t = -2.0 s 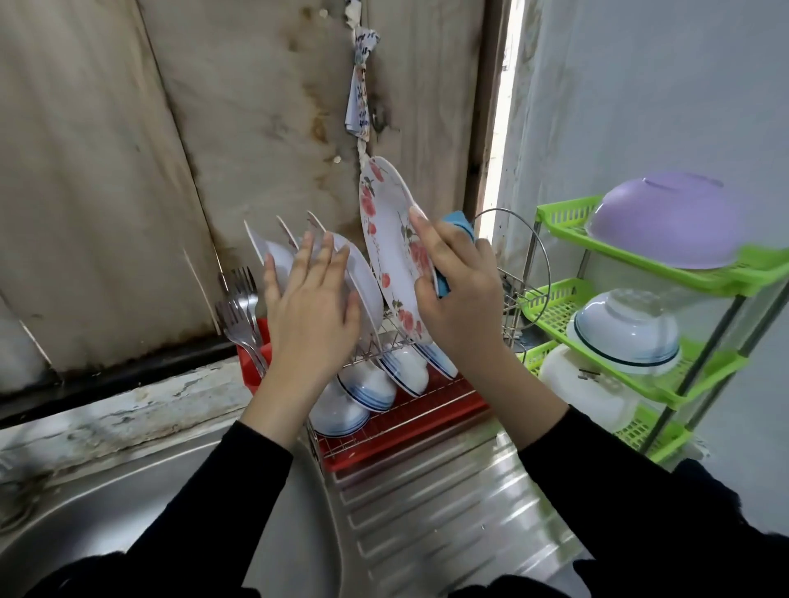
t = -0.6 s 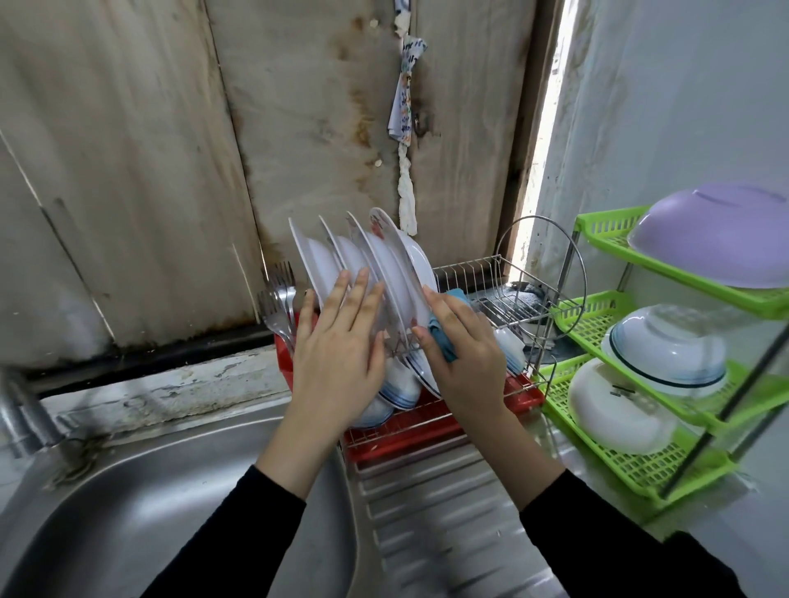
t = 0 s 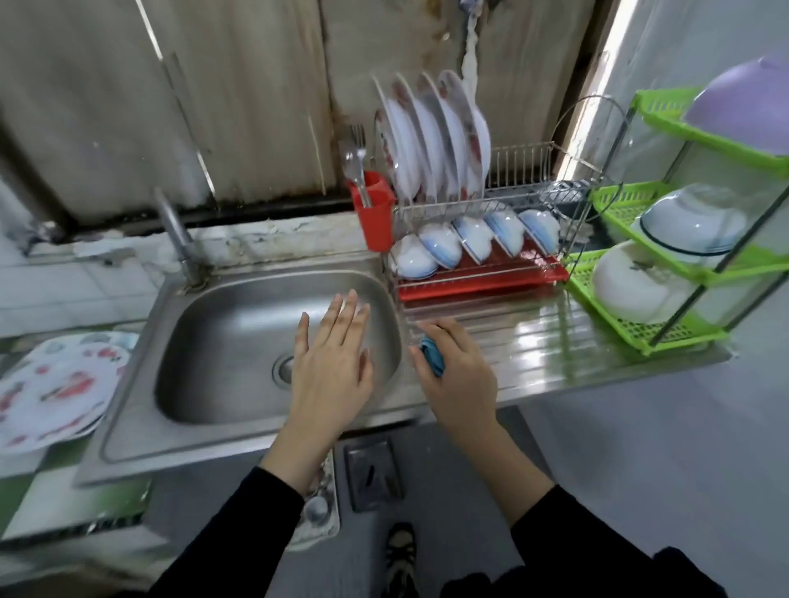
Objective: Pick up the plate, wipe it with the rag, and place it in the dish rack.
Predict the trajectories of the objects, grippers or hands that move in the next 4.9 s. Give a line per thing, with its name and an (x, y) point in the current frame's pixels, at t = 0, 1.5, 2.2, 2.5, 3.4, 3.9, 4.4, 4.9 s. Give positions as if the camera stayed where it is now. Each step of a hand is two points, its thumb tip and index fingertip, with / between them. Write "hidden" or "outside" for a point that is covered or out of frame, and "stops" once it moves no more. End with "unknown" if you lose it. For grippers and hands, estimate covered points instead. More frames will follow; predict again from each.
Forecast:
blue rag: (432, 355) (70, 367) (90, 373) (88, 377) (81, 355) outside outside outside
white plate with pink roses: (59, 392) (3, 380) outside outside outside outside outside outside
left hand: (363, 352)/(359, 311) (76, 425)/(69, 411) (58, 433)/(70, 428) (31, 421)/(44, 419) outside outside outside outside
right hand: (413, 349)/(421, 327) (48, 368)/(52, 356) (69, 375)/(70, 360) (66, 378)/(67, 364) (56, 340)/(55, 327) outside outside outside

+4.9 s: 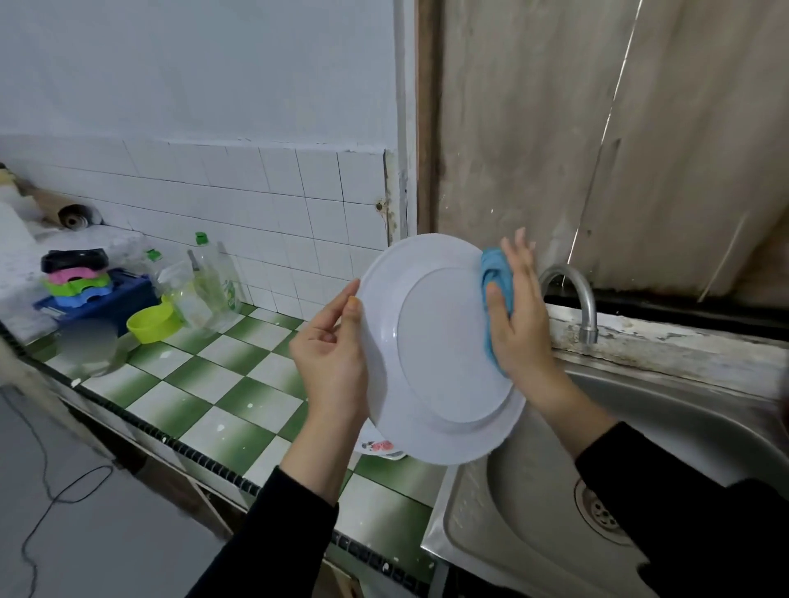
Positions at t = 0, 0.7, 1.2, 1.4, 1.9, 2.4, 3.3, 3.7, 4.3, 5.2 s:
blue rag: (496, 296) (425, 292) (406, 340) (438, 386) (512, 257) (536, 351) (538, 341) (414, 363) (400, 377) (494, 286)
white plate with pink roses: (441, 348) (469, 350) (446, 332) (444, 312) (466, 350) (455, 320) (458, 361) (449, 364) (427, 341) (466, 375)
left hand: (356, 302)/(362, 283) (388, 310)/(394, 288) (373, 294)/(379, 276) (348, 281)/(348, 264) (402, 297)/(412, 280) (369, 283)/(377, 262) (375, 346)/(368, 312) (383, 324)/(371, 281) (363, 304)/(360, 272) (410, 326)/(416, 286)
right hand: (488, 275)/(501, 238) (419, 277)/(420, 230) (403, 351)/(397, 302) (434, 399)/(433, 360) (507, 246)/(523, 206) (538, 336)/(556, 304) (514, 315)/(514, 299) (399, 364)/(402, 312) (395, 389)/(397, 335) (474, 285)/(511, 252)

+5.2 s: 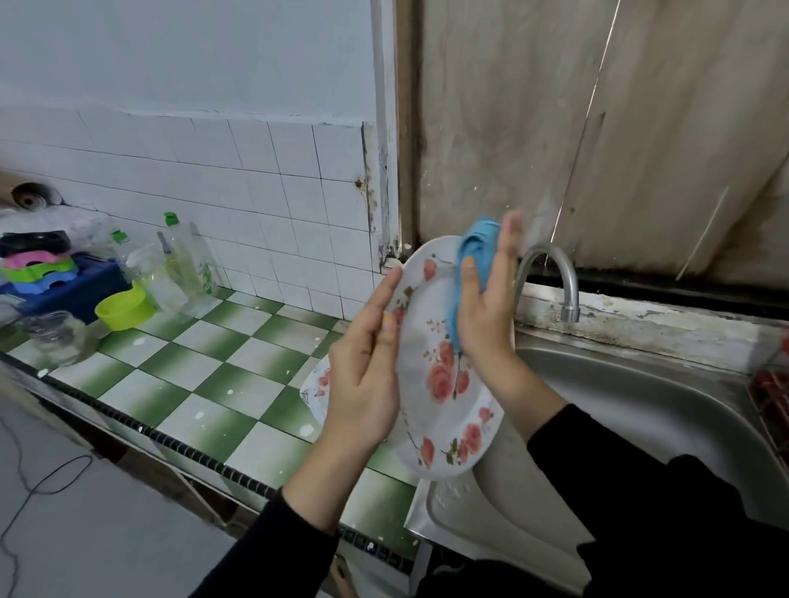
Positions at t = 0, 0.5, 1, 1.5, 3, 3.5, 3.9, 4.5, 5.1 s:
blue rag: (476, 265) (461, 272) (477, 298) (455, 328) (365, 370) (386, 312) (471, 271) (570, 398) outside
white plate with pink roses: (446, 358) (433, 337) (424, 341) (395, 339) (407, 319) (416, 340) (415, 363) (424, 373) outside
left hand: (388, 308)/(393, 265) (383, 300)/(388, 254) (382, 305)/(374, 254) (338, 286)/(336, 252) (322, 269)/(324, 242) (348, 290)/(352, 262) (343, 306)/(345, 275) (326, 317)/(328, 290) (598, 380)/(596, 351)
right hand: (456, 264)/(493, 229) (455, 267)/(489, 228) (471, 291)/(503, 254) (451, 330)/(477, 285) (368, 376)/(368, 320) (379, 322)/(400, 265) (464, 275)/(504, 239) (557, 390)/(593, 353) outside

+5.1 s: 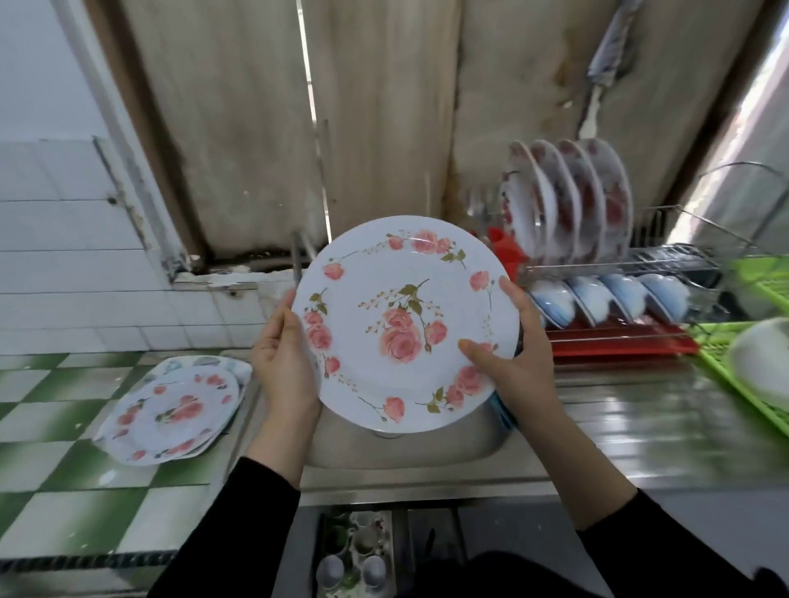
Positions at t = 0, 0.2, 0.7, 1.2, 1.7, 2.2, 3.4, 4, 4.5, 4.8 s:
blue rag: (502, 408) (617, 422) outside outside (742, 169) (696, 203) (652, 277) (419, 377) (252, 383) (211, 386)
white plate with pink roses: (404, 324) (524, 343) (764, 324) (758, 189) (678, 171) (647, 188) (670, 184) hidden hidden hidden
left hand: (297, 314)/(296, 293) (411, 324)/(400, 307) (624, 245)/(636, 192) (637, 188)/(624, 154) (627, 194)/(614, 158) (619, 197)/(612, 161) (567, 266)/(551, 225) (347, 395)/(331, 366) (185, 425)/(184, 404) (183, 438)/(181, 424)
right hand: (459, 346)/(493, 284) (567, 352)/(589, 291) (779, 321)/(786, 241) outside (701, 188)/(717, 140) (662, 219)/(684, 178) (622, 283)/(644, 242) (398, 389)/(403, 346) (236, 393)/(230, 357) (198, 399)/(192, 367)

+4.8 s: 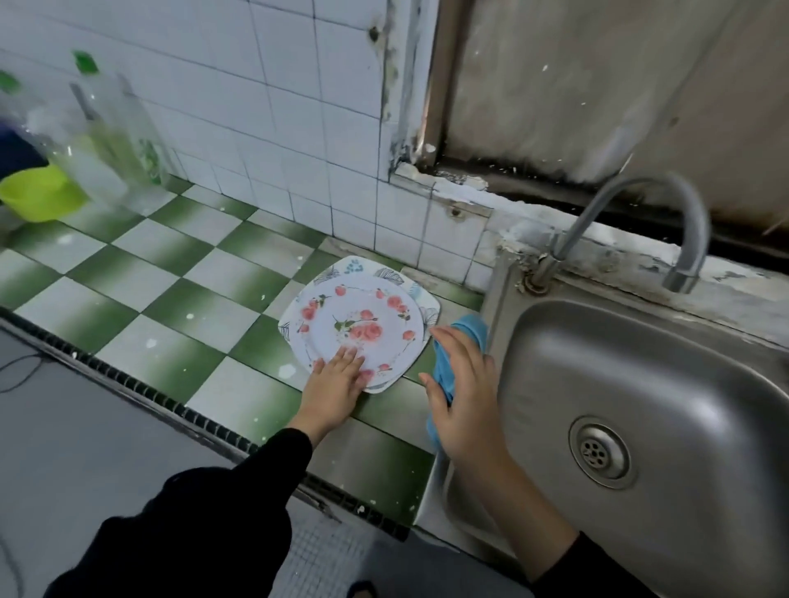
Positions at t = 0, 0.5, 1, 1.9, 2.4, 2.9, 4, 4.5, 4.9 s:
blue rag: (449, 365) (427, 365) (458, 390) (542, 343) (489, 220) (546, 215) (562, 180) (474, 245) (565, 362)
white plate with pink roses: (356, 330) (355, 333) (355, 367) (384, 315) (413, 263) (452, 312) (500, 325) (490, 309) (438, 228)
left hand: (366, 373)/(362, 350) (357, 393)/(351, 388) (354, 424)/(363, 406) (334, 291)/(332, 262) (300, 206)/(293, 151) (330, 250)/(346, 201) (454, 239)/(480, 186) (389, 221)/(396, 147) (248, 152)/(238, 91)
right hand: (427, 373)/(432, 330) (408, 370)/(417, 330) (442, 386)/(453, 344) (538, 321)/(557, 272) (500, 194)/(520, 123) (544, 219)/(574, 115) (594, 147)/(594, 52) (484, 270)/(478, 156) (567, 366)/(585, 305)

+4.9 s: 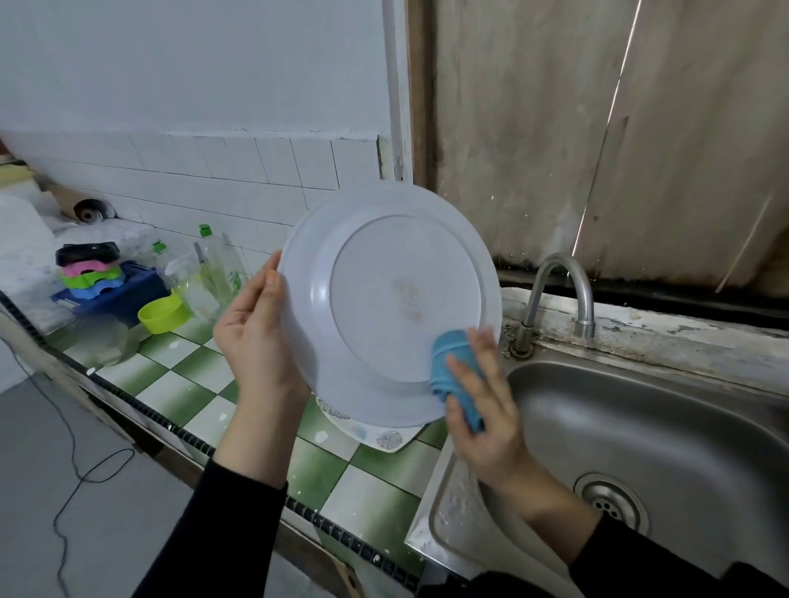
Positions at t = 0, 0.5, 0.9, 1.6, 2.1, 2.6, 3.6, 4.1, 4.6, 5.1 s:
blue rag: (454, 372) (427, 276) (459, 292) (511, 304) (486, 312) (346, 383) (340, 331) (369, 329) (398, 344) (401, 343)
white plate with pink roses: (390, 305) (454, 360) (430, 348) (408, 329) (396, 343) (372, 360) (411, 381) (383, 379) (339, 351) (341, 359)
left hand: (278, 277)/(275, 256) (374, 303)/(374, 282) (348, 300)/(353, 278) (298, 299)/(322, 280) (299, 347)/(300, 328) (276, 318)/(284, 285) (313, 325)/(323, 295) (286, 320)/(296, 288) (255, 312)/(252, 274) (274, 318)/(269, 273)
right hand: (457, 375)/(458, 337) (438, 278)/(435, 238) (470, 279)/(464, 243) (526, 279)/(510, 281) (465, 273)/(467, 283) (350, 396)/(332, 351) (342, 314)/(347, 261) (365, 317)/(370, 267) (401, 340)/(403, 294) (398, 345)/(408, 296)

